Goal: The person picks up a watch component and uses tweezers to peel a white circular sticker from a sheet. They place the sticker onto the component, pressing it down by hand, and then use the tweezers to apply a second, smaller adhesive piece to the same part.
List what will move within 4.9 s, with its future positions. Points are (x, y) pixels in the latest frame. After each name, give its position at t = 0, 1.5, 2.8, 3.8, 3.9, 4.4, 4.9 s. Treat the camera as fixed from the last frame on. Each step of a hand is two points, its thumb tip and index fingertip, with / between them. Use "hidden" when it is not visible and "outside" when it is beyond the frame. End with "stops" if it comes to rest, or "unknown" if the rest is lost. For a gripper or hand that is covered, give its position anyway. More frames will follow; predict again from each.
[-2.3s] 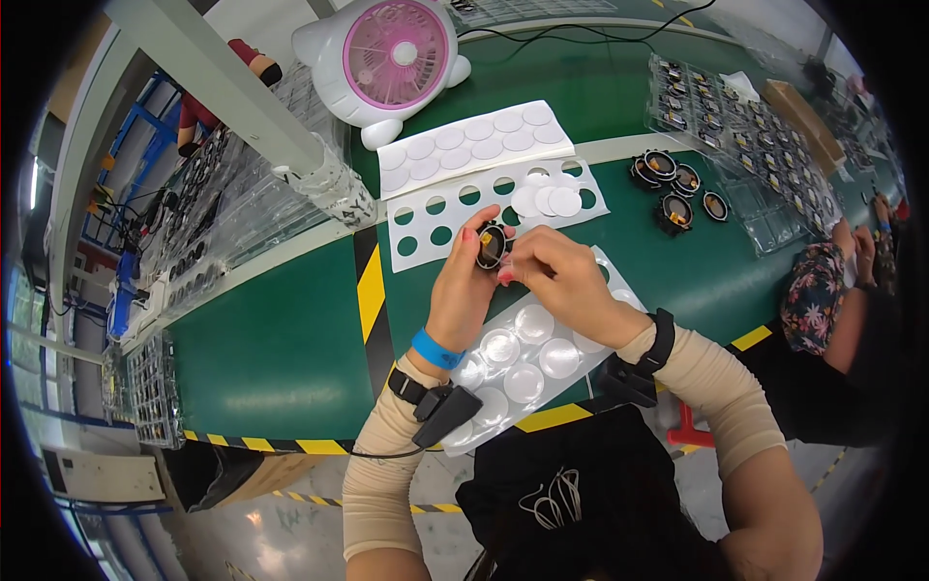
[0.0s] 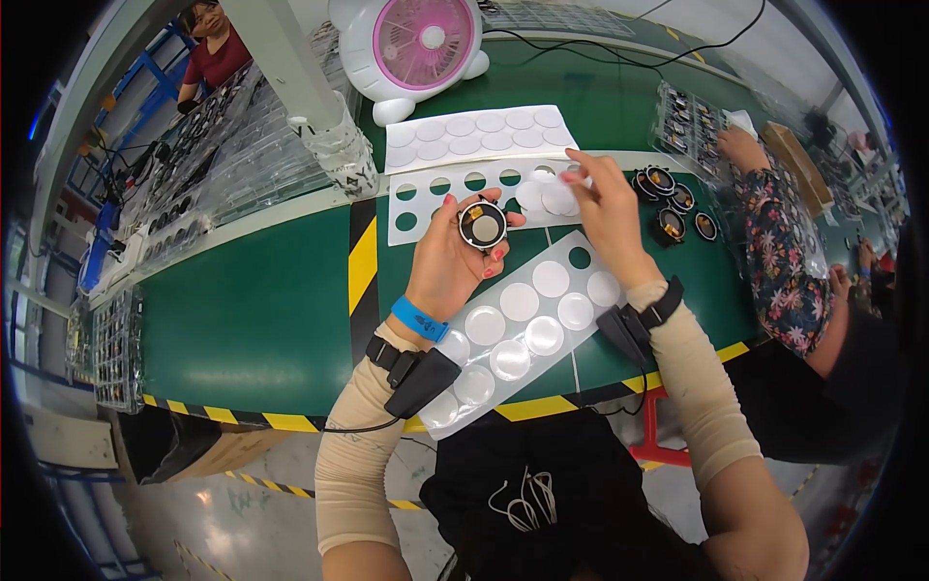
round black watch case: (482, 225) (486, 240) (496, 232) (479, 221) (478, 220) (417, 207) (445, 211)
metal tweezers with yellow end: hidden (567, 182) (561, 211) (575, 207) (576, 206) (620, 187) (519, 233)
left hand: (450, 194)/(497, 190) (462, 209)/(505, 214) (489, 203)/(515, 204) (504, 215)/(509, 213) (503, 212)/(508, 212) (435, 179)/(442, 181) (441, 178)/(452, 184)
right hand: (571, 178)/(569, 170) (601, 183)/(580, 175) (549, 200)/(539, 202) (577, 183)/(552, 197) (580, 183)/(552, 197) (621, 173)/(591, 174) (519, 241)/(517, 226)

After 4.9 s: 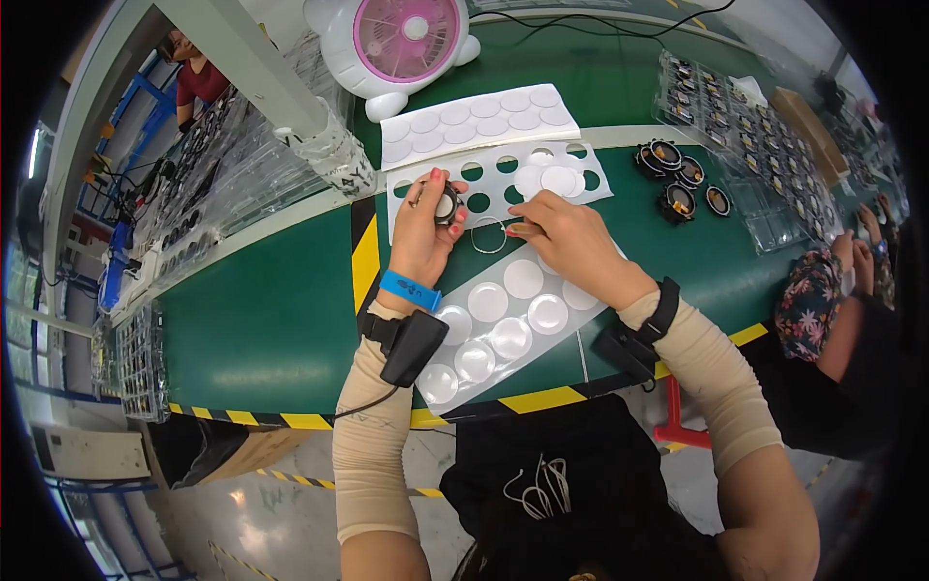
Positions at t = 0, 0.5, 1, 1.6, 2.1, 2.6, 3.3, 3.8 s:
round black watch case: (443, 205) (452, 208) (447, 205) (474, 222) (462, 219) stops
metal tweezers with yellow end: (520, 222) (520, 163) (525, 133) (569, 149) (507, 198) (484, 175) (479, 172) (516, 143)
left hand: (435, 173)/(448, 178) (444, 172)/(456, 184) (444, 173)/(455, 180) (483, 192)/(494, 204) (464, 186)/(479, 201) (448, 180)/(464, 189) (450, 182)/(469, 190) (452, 182)/(479, 193)
right hand: (521, 230)/(518, 215) (525, 175)/(524, 167) (529, 152)/(523, 144) (571, 176)/(568, 152) (502, 209)/(487, 182) (493, 184)/(486, 171) (465, 187)/(457, 183) (518, 152)/(519, 153)

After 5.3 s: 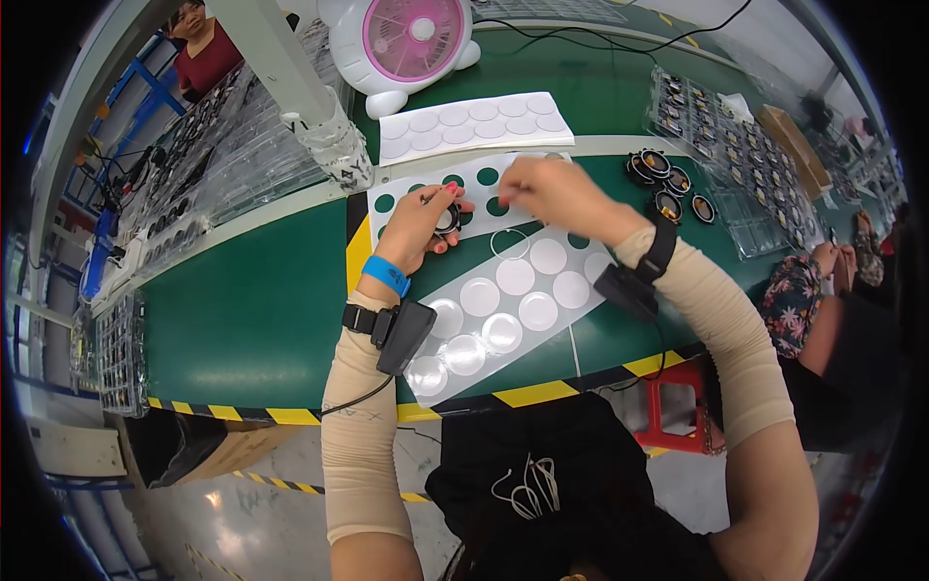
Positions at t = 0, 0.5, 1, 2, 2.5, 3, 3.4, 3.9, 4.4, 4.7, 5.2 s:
round black watch case: (446, 218) (445, 219) (445, 220) (447, 219) (447, 220) (447, 219) (441, 207) (484, 217) (456, 208) stops
metal tweezers with yellow end: (508, 189) (495, 240) (539, 217) (521, 173) (535, 149) (497, 237) (543, 145) (513, 249) (545, 230) (529, 259) (526, 261)
left hand: (454, 187)/(465, 197) (453, 188)/(463, 198) (454, 188)/(464, 198) (455, 188)/(464, 197) (457, 189)/(466, 198) (456, 187)/(465, 197) (424, 162)/(457, 181) (449, 166)/(501, 195) (400, 163)/(471, 188) (404, 160)/(473, 188) (409, 162)/(475, 191)
right hand: (512, 202)/(504, 192) (505, 235)/(497, 229) (545, 217)/(533, 213) (532, 177)/(526, 170) (540, 164)/(534, 153) (510, 243)/(498, 237) (553, 151)/(546, 138) (509, 241)/(497, 226) (554, 234)/(534, 232) (511, 274)/(504, 246) (509, 271)/(504, 251)

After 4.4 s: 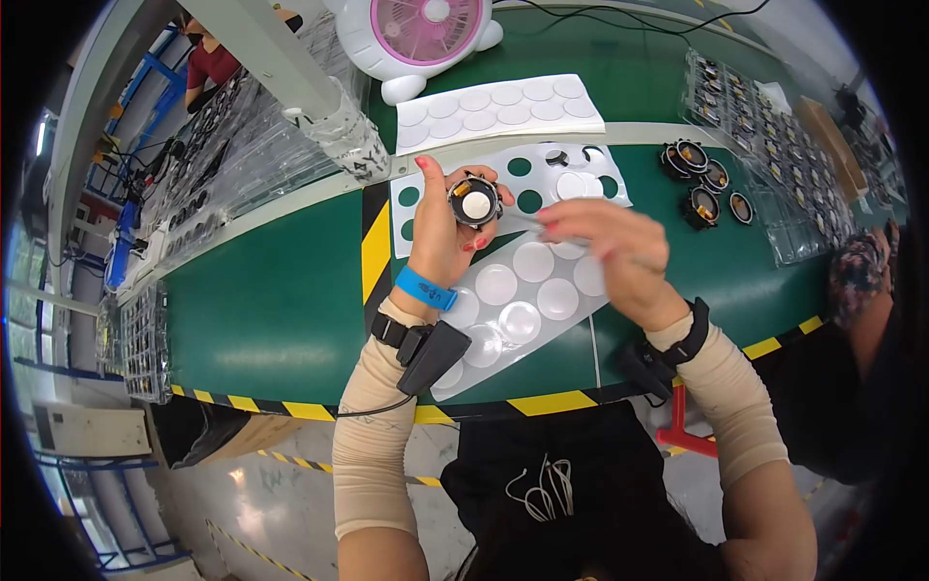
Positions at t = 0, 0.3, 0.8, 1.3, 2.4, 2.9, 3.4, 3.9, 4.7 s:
round black watch case: (475, 202) (476, 202) (479, 203) (487, 209) (481, 213) (487, 207) (521, 248) (520, 265) (523, 292)
metal tweezers with yellow end: (569, 234) (551, 262) (548, 265) (591, 231) (653, 133) (593, 199) (557, 210) (612, 143) (572, 142)
glossy sheet of white round stickers: (523, 295) (523, 295) (523, 295) (523, 295) (523, 295) (523, 295) (523, 295) (531, 297) (541, 318)
white circular sticker: (568, 247) (568, 247) (568, 247) (568, 247) (568, 247) (568, 247) (570, 247) (573, 247) (589, 284)
left hand: (414, 154)/(492, 181) (418, 152)/(494, 180) (423, 153)/(496, 184) (431, 153)/(504, 192) (460, 157)/(501, 188) (504, 185)/(516, 186) (522, 193)/(553, 221) (545, 232)/(560, 230) (557, 278)/(579, 277)
right hand: (578, 239)/(556, 234) (532, 278)/(524, 248) (530, 274)/(524, 253) (574, 227)/(567, 201) (693, 128)/(657, 112) (594, 175)/(561, 183) (560, 210)/(551, 194) (606, 147)/(596, 139) (577, 157)/(572, 157)

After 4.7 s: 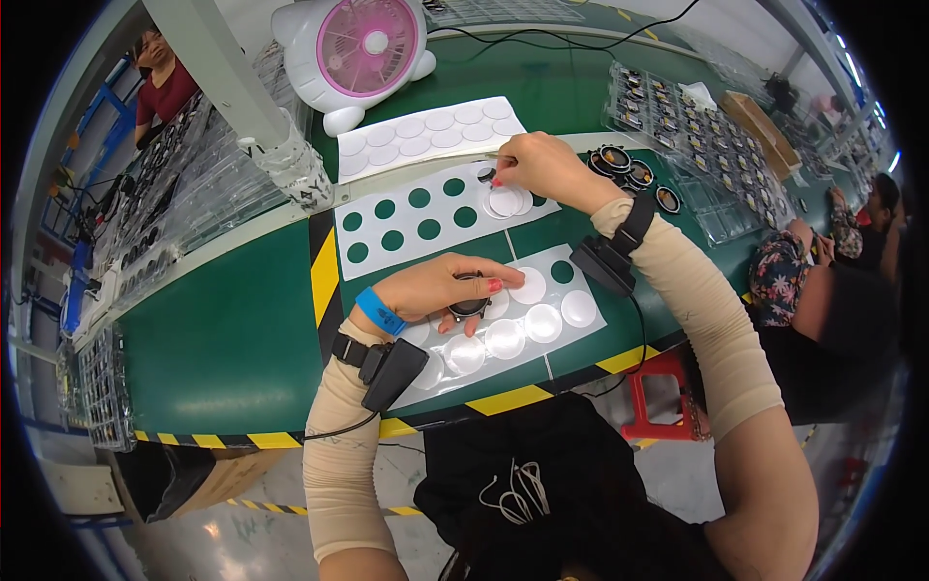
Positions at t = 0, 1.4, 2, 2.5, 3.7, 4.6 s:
round black watch case: (467, 301) (453, 268) (458, 225) (467, 230) (499, 241) (499, 239)
metal tweezers with yellow end: (502, 160) (558, 287) (549, 214) (559, 216) (546, 206) (541, 218)
white circular sticker: (528, 285) (542, 300) (504, 202) (512, 203) (504, 229) (501, 238)
left hand: (498, 284)/(519, 281) (476, 281)/(474, 269) (437, 200)/(476, 207) (461, 216)/(479, 206) (517, 275)/(506, 205) (513, 277)/(501, 211)
right hand: (507, 173)/(504, 173) (553, 308)/(524, 285) (513, 192)/(511, 200) (519, 194)/(508, 191) (507, 233)/(500, 228) (505, 245)/(520, 244)

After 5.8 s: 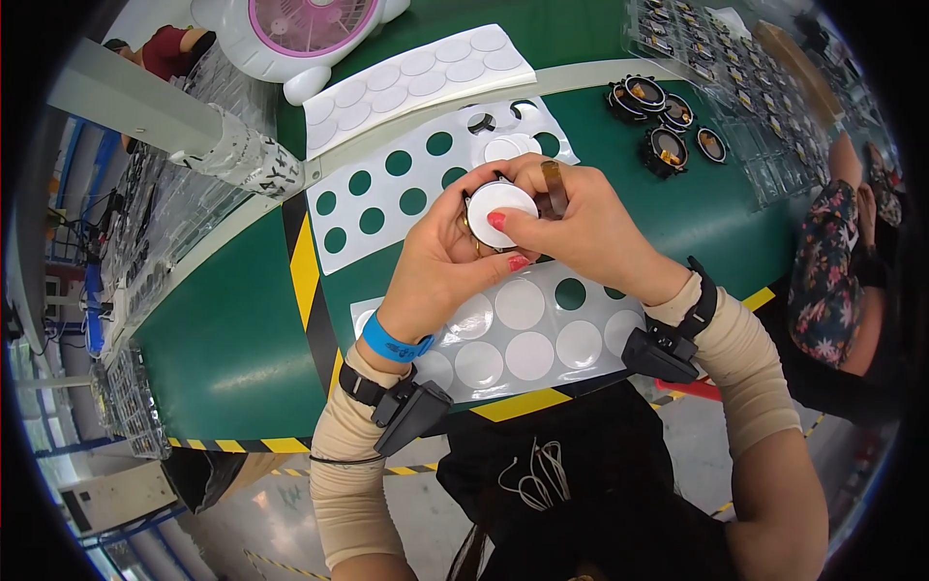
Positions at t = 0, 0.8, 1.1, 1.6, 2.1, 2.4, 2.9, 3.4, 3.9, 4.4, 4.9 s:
round black watch case: (499, 214) (499, 215) (500, 216) (500, 218) (497, 209) (508, 221) (503, 211) (493, 211) (428, 202) (443, 209) (470, 218)
metal tweezers with yellow end: (555, 187) (553, 196) (552, 198) (550, 204) (550, 199) (543, 190) (526, 181) (529, 196) (587, 165) (538, 193) (533, 136)
white circular sticker: (501, 215) (502, 218) (503, 219) (503, 221) (499, 213) (510, 224) (503, 213) (493, 211) (428, 202) (443, 209) (449, 134)
left hand: (522, 263)/(503, 166) (523, 262)/(503, 167) (525, 265)/(505, 167) (523, 266)/(509, 170) (523, 259)/(502, 164) (535, 269)/(520, 177) (524, 255)/(502, 171) (519, 251)/(492, 171) (438, 192)/(430, 165) (408, 175)/(449, 168) (425, 176)/(479, 177)
right hand: (506, 225)/(510, 215) (505, 226)/(525, 216) (503, 226)/(535, 219) (502, 229)/(530, 222) (497, 207)/(509, 178) (503, 194)/(503, 173) (492, 222)/(475, 184) (496, 206)/(475, 166) (597, 106)/(542, 133) (554, 140)/(509, 188) (587, 95)/(532, 125)

